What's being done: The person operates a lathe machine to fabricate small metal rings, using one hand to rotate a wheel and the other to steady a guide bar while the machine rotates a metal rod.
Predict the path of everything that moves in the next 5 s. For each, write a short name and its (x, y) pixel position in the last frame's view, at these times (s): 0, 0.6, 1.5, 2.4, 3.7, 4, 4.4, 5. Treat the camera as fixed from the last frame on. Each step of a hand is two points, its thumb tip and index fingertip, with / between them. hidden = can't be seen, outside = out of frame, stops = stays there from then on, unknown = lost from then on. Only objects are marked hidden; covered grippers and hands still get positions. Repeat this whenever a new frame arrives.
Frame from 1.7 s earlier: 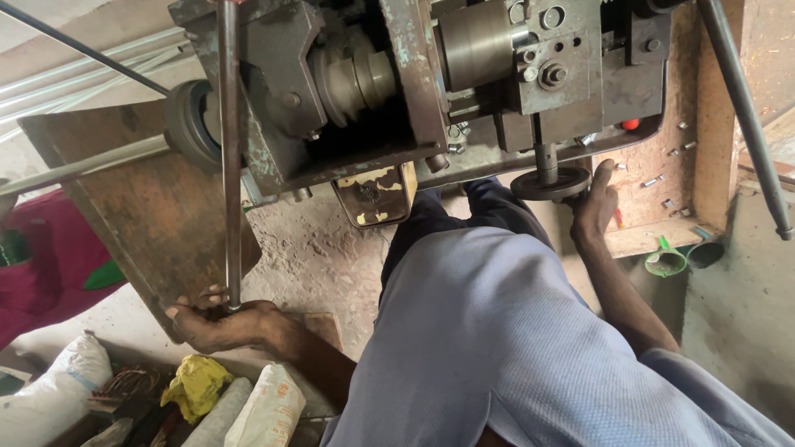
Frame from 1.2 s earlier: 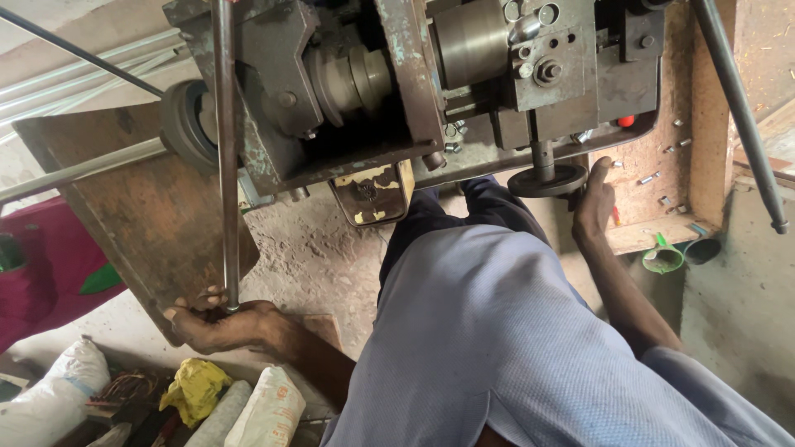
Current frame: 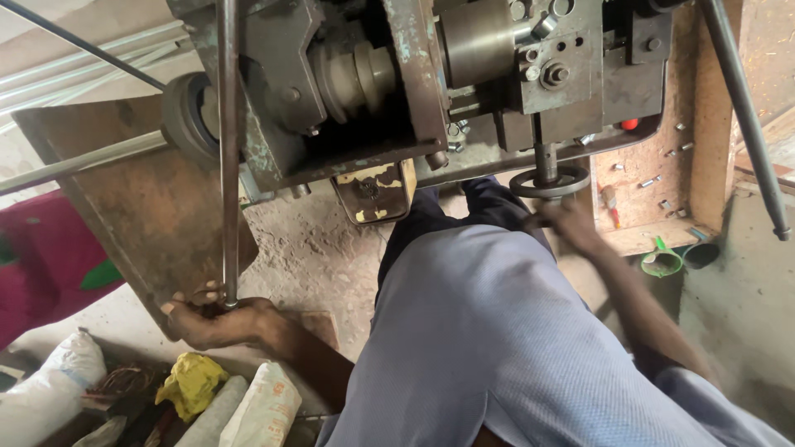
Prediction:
right hand: (536, 206)/(536, 204) (603, 167)/(576, 183) (577, 180)/(561, 199) (512, 195)/(523, 187) (615, 162)/(568, 181) (547, 190)/(543, 197) (566, 206)/(558, 217) (522, 214)/(519, 216)

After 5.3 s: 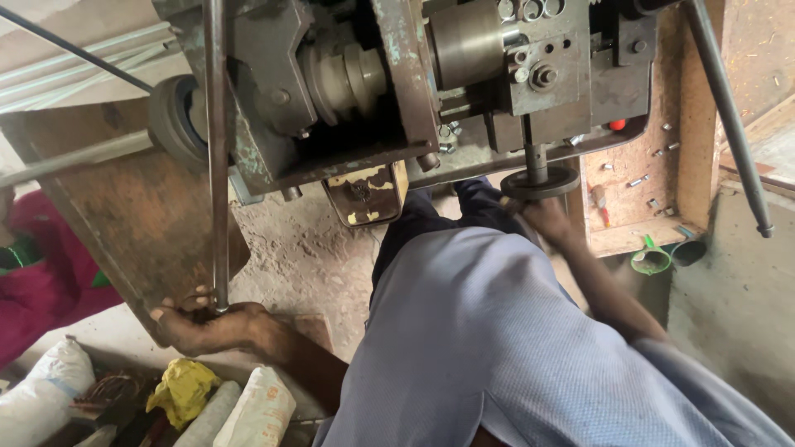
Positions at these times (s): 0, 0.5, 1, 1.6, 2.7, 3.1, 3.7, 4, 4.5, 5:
right hand: (519, 195)/(514, 188) (601, 165)/(557, 179) (606, 162)/(565, 189) (546, 207)/(536, 220) (584, 171)/(555, 186) (609, 162)/(561, 184) (510, 189)/(513, 202) (561, 203)/(550, 210) (505, 192)/(511, 187) (516, 209)/(514, 209)

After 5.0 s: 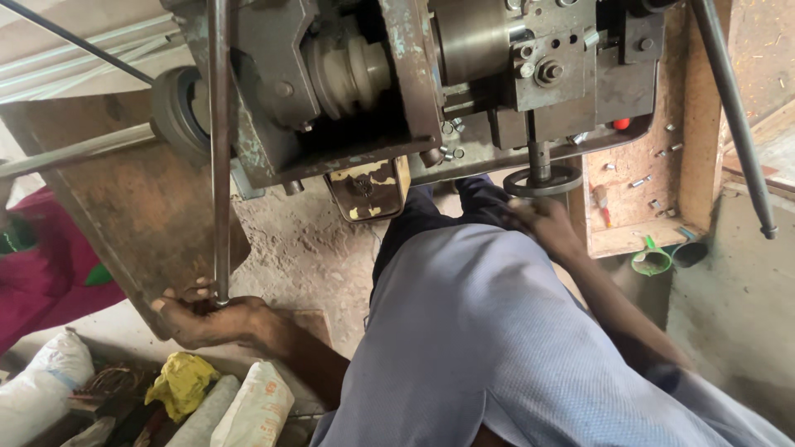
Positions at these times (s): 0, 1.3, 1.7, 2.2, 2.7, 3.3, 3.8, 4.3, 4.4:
left hand: (160, 305)/(178, 287) (161, 304)/(181, 291) (177, 306)/(191, 295) (160, 311)/(182, 292) (160, 313)/(181, 297) (159, 312)/(183, 295) (162, 305)/(172, 289) (178, 305)/(191, 293) (161, 311)/(186, 296)
right hand: (516, 207)/(514, 207) (537, 182)/(531, 189) (519, 189)/(519, 188) (558, 190)/(555, 180) (600, 165)/(561, 177) (606, 158)/(561, 180) (545, 186)/(539, 191) (534, 186)/(523, 179) (513, 198)/(513, 195)

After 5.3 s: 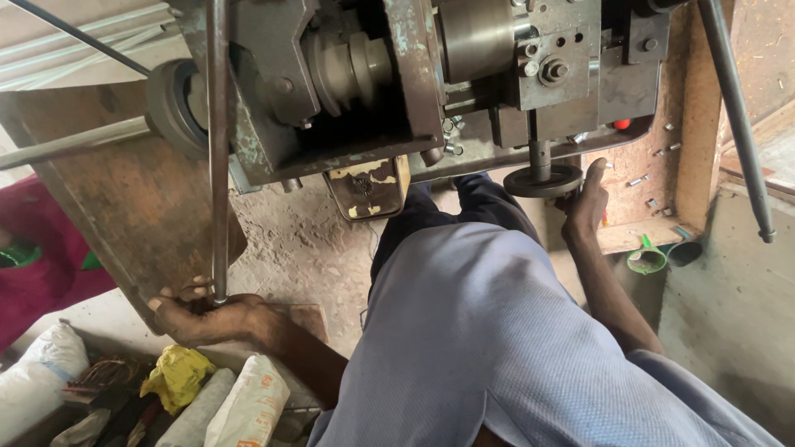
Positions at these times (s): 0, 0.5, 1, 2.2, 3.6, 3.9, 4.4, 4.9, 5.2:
round metal handwheel: (543, 181) (543, 180) (541, 179) (538, 183) (605, 246) (638, 313) (631, 340) stops
long steel lever bar: (219, 149) (219, 149) (218, 150) (217, 153) (356, 107) (510, 85) (583, 86) (551, 82) (541, 81)
left hand: (159, 307)/(178, 289) (157, 304)/(170, 287) (158, 302)/(182, 290) (152, 308)/(167, 285) (240, 201)/(255, 193) (353, 142)/(363, 146) (373, 111)/(389, 119) (348, 123)/(367, 130) (341, 126)/(360, 131)
right hand: (605, 164)/(563, 181) (606, 159)/(561, 181) (544, 190)/(539, 192) (541, 188)/(530, 199) (623, 262)/(618, 251) (618, 274)/(612, 264) (607, 268)/(602, 260) (602, 262)/(596, 257) (597, 256)/(592, 253)

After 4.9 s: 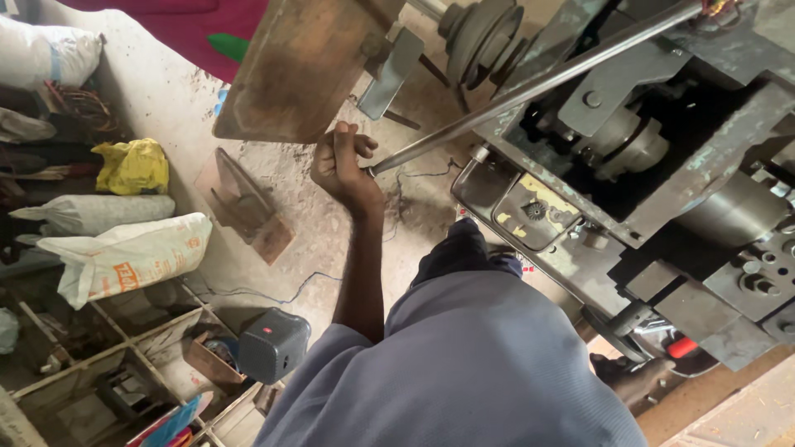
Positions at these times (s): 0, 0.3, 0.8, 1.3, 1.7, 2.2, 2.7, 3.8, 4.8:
round metal handwheel: (614, 333) (614, 333) (614, 333) (503, 201) (508, 192) (512, 195) (520, 192) stops
long steel lever bar: (534, 88) (525, 88) (409, 93) (203, 144) (203, 152) (195, 152) (203, 151) stops
left hand: (339, 126)/(358, 134) (332, 128)/(351, 134) (260, 159)/(270, 156) (112, 298)/(125, 281) (172, 309)/(140, 312) (116, 318)/(140, 301) (132, 314)/(144, 292) (143, 312)/(150, 295) (130, 309)/(150, 292)
right hand: (583, 265)/(578, 260) (579, 259)/(574, 256) (564, 244)/(561, 243) (527, 211)/(520, 217) (510, 206)/(507, 203) (500, 203)/(502, 199) (576, 177)/(545, 188) (542, 203)/(535, 214) (499, 212)/(497, 212)

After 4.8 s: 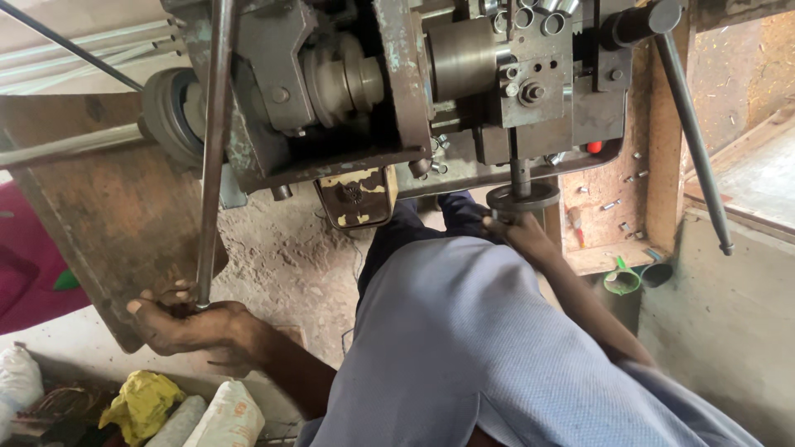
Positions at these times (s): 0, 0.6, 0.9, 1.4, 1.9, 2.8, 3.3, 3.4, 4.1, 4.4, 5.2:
left hand: (133, 306)/(152, 291) (136, 305)/(157, 289) (137, 305)/(158, 288) (141, 309)/(153, 288) (152, 309)/(166, 291) (137, 307)/(154, 287) (138, 306)/(151, 286) (140, 304)/(156, 287) (148, 309)/(161, 291) (136, 307)/(153, 289) (133, 308)/(153, 289)
right hand: (497, 221)/(495, 221) (583, 176)/(540, 194) (580, 176)/(537, 198) (540, 216)/(538, 225) (500, 205)/(512, 205) (583, 179)/(541, 195) (583, 176)/(541, 197) (563, 184)/(535, 207) (504, 201)/(508, 196) (483, 222)/(476, 210) (582, 178)/(539, 192)

